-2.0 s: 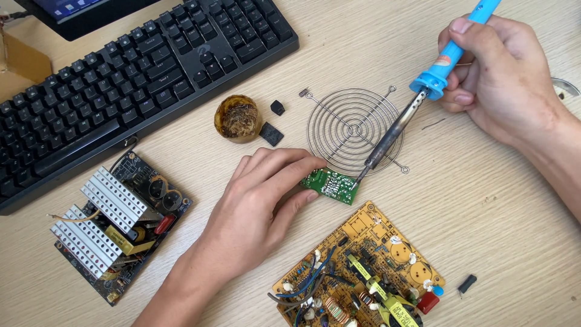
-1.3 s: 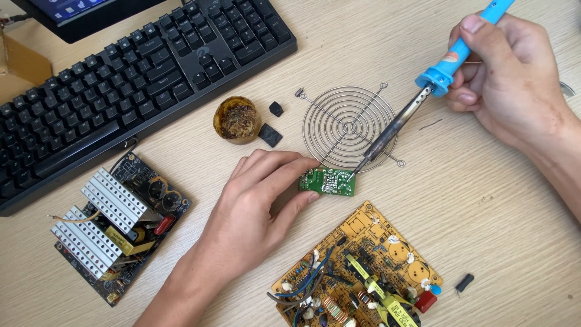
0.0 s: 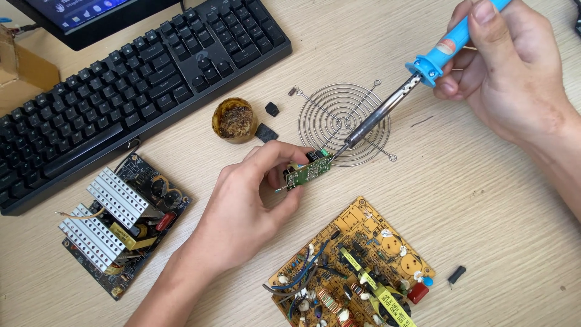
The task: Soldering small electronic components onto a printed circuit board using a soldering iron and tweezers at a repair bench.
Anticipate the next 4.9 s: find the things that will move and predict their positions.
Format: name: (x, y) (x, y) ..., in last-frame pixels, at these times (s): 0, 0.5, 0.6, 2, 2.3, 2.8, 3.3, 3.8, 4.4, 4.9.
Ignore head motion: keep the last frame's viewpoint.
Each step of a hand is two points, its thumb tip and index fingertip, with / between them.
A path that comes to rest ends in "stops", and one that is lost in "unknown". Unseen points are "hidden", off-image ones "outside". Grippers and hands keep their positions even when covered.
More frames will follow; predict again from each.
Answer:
blue-handled soldering iron: (423, 72) (420, 71) (420, 71) (426, 49) (422, 43) (426, 48) (419, 51) (414, 60) (452, 26) (454, 69)
small green circuit board: (308, 172) (308, 171) (307, 169) (315, 166) (313, 165) (321, 163) (323, 169) (318, 176) (297, 141) (311, 150)
left hand: (297, 194)/(304, 166) (313, 195)/(313, 139) (313, 184)/(316, 146) (330, 156)/(331, 145) (329, 156)/(330, 145) (331, 168)/(330, 141) (328, 202)/(327, 149) (330, 193)/(334, 162) (318, 151)/(302, 117) (337, 168)/(322, 124)
right hand: (481, 4)/(456, 31) (481, 3)/(455, 30) (481, 5)/(453, 30) outside/(459, 17) outside/(450, 9) outside/(474, 0) outside/(464, 10) outside/(450, 20) outside/(476, 7) (494, 39)/(474, 61)

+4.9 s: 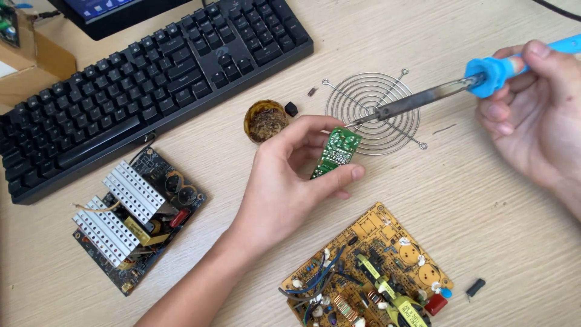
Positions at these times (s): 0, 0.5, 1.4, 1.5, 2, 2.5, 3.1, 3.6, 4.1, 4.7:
blue-handled soldering iron: (482, 79) (483, 72) (465, 81) (462, 82) (462, 82) (461, 84) (461, 84) (461, 84) (463, 84) (469, 80)
small green circuit board: (335, 155) (337, 140) (348, 151) (348, 152) (344, 150) (347, 153) (347, 155) (347, 155) (348, 156) (352, 167)
small green capacitor: hidden hidden (336, 122) (337, 122) (335, 123) (337, 124) (339, 126) (338, 125) (340, 126) (348, 137)
left hand: (361, 175)/(347, 129) (320, 142)/(334, 111) (333, 155)/(343, 122) (333, 156)/(343, 123) (332, 156)/(341, 122) (335, 160)/(343, 122) (337, 162)/(347, 126) (335, 163)/(339, 129) (333, 164)/(338, 127) (338, 170)/(350, 137)
right hand: (528, 50)/(505, 72) (529, 44)/(505, 64) (508, 50)/(484, 71) (506, 52)/(483, 74) (507, 54)/(487, 77) (505, 54)/(488, 78) (503, 54)/(486, 78) (503, 54)/(486, 77) (504, 53)/(487, 77) (511, 45)/(490, 70)

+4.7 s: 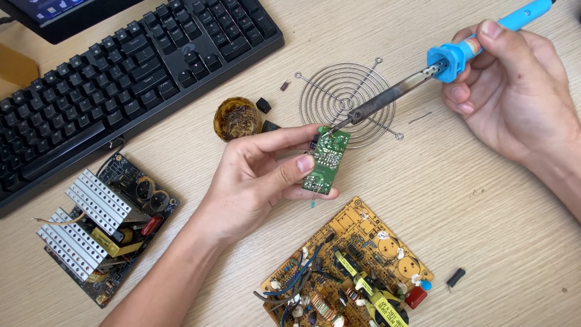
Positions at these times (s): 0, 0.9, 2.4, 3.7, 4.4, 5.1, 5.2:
blue-handled soldering iron: (443, 64) (440, 71) (444, 64) (435, 72) stops
small green circuit board: (326, 161) (330, 171) (327, 159) (334, 169) (327, 162) (325, 165) (321, 159)
small green capacitor: (320, 130) (322, 142) (319, 131) (324, 144) (319, 135) (299, 131) (296, 133)
left hand: (311, 166)/(323, 130) (320, 175)/(327, 140) (318, 166)/(320, 124) (322, 179)/(328, 143) (318, 162)/(327, 137) (313, 156)/(296, 140) (307, 152)/(286, 128)
right hand: (482, 26)/(463, 53) (478, 30)/(460, 60) (483, 23)/(466, 51) (470, 30)/(459, 64) (474, 27)/(456, 59) (470, 30)/(455, 62) (475, 26)/(460, 57)

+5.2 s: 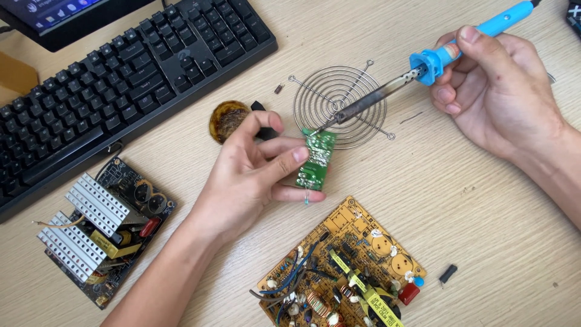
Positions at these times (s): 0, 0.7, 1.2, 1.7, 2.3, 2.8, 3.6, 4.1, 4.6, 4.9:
blue-handled soldering iron: (424, 69) (448, 50) (453, 47) (464, 42) (456, 58) (451, 67) (446, 62) (435, 68) (428, 72) (420, 77)
small green circuit board: (316, 160) (268, 202) (259, 184) (289, 166) (300, 161) (303, 163) (308, 152) (314, 146) stops
small green capacitor: (291, 135) (276, 143) stops
left hand: (301, 153)/(281, 130) (267, 199)/(265, 192) (257, 221)/(258, 154) (279, 186)/(288, 168) (309, 183)/(303, 130) (313, 188)/(310, 142) (304, 162)/(299, 134) (301, 159)/(300, 132) (305, 168)/(299, 137) (305, 169)/(299, 138)
right hand: (463, 28)/(449, 59) (489, 11)/(471, 37) (497, 4)/(475, 33) (507, 3)/(488, 32) (501, 17)/(475, 43) (498, 19)/(467, 45) (494, 18)/(470, 48) (478, 28)/(458, 56) (468, 34)/(451, 63) (455, 41)/(442, 69)

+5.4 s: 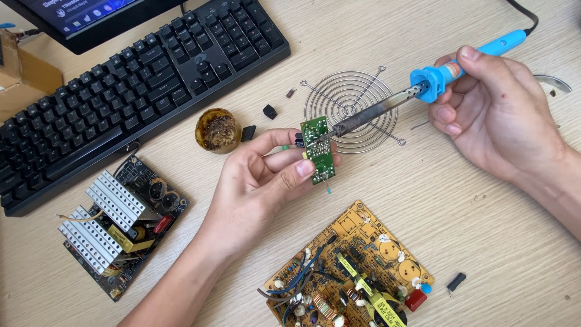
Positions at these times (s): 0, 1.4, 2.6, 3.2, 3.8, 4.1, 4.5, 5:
blue-handled soldering iron: (426, 85) (423, 81) (439, 71) (477, 72) (491, 73) (470, 73) (449, 76) (448, 74)
small green circuit board: (318, 151) (314, 139) (317, 141) (331, 156) (341, 168) (341, 169) (340, 172) (339, 174)
left hand: (311, 166)/(312, 141) (311, 171)/(307, 123) (317, 182)/(304, 124) (325, 195)/(320, 138) (328, 206)/(332, 148) (329, 203)/(331, 151) (328, 205)/(329, 153) (321, 202)/(331, 156)
right hand: (461, 52)/(447, 78) (464, 48)/(448, 72) (486, 36)/(466, 63) (532, 28)/(500, 47) (522, 46)/(506, 44) (496, 44)/(486, 51) (468, 50)/(463, 68) (467, 47)/(464, 69)

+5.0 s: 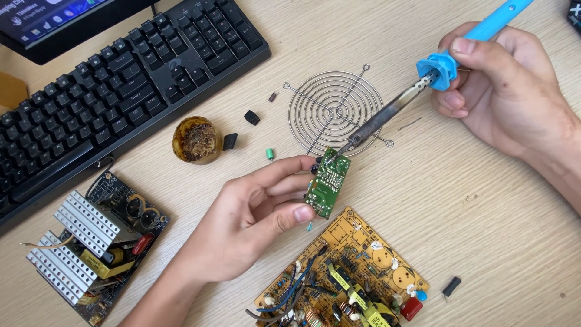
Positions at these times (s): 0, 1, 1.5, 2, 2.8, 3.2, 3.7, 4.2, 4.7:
blue-handled soldering iron: (435, 73) (431, 74) (431, 75) (444, 70) (451, 69) (446, 73) (441, 73) (447, 70) (441, 72)
small green circuit board: (327, 183) (317, 179) (316, 177) (316, 174) (316, 176) (318, 181) (318, 180) (316, 176) (315, 172)
left hand: (309, 214)/(319, 163) (293, 191)/(314, 158) (298, 194)/(308, 157) (300, 189)/(313, 157) (295, 188)/(316, 154) (294, 189)/(318, 157) (295, 191)/(317, 156) (295, 191)/(312, 154) (295, 187)/(312, 156)
right hand: (453, 44)/(451, 66) (450, 47)/(446, 74) (452, 46)/(446, 69) (470, 39)/(461, 46) (476, 35)/(467, 43) (470, 40)/(462, 55) (465, 40)/(457, 60) (472, 38)/(460, 48) (464, 43)/(460, 65)

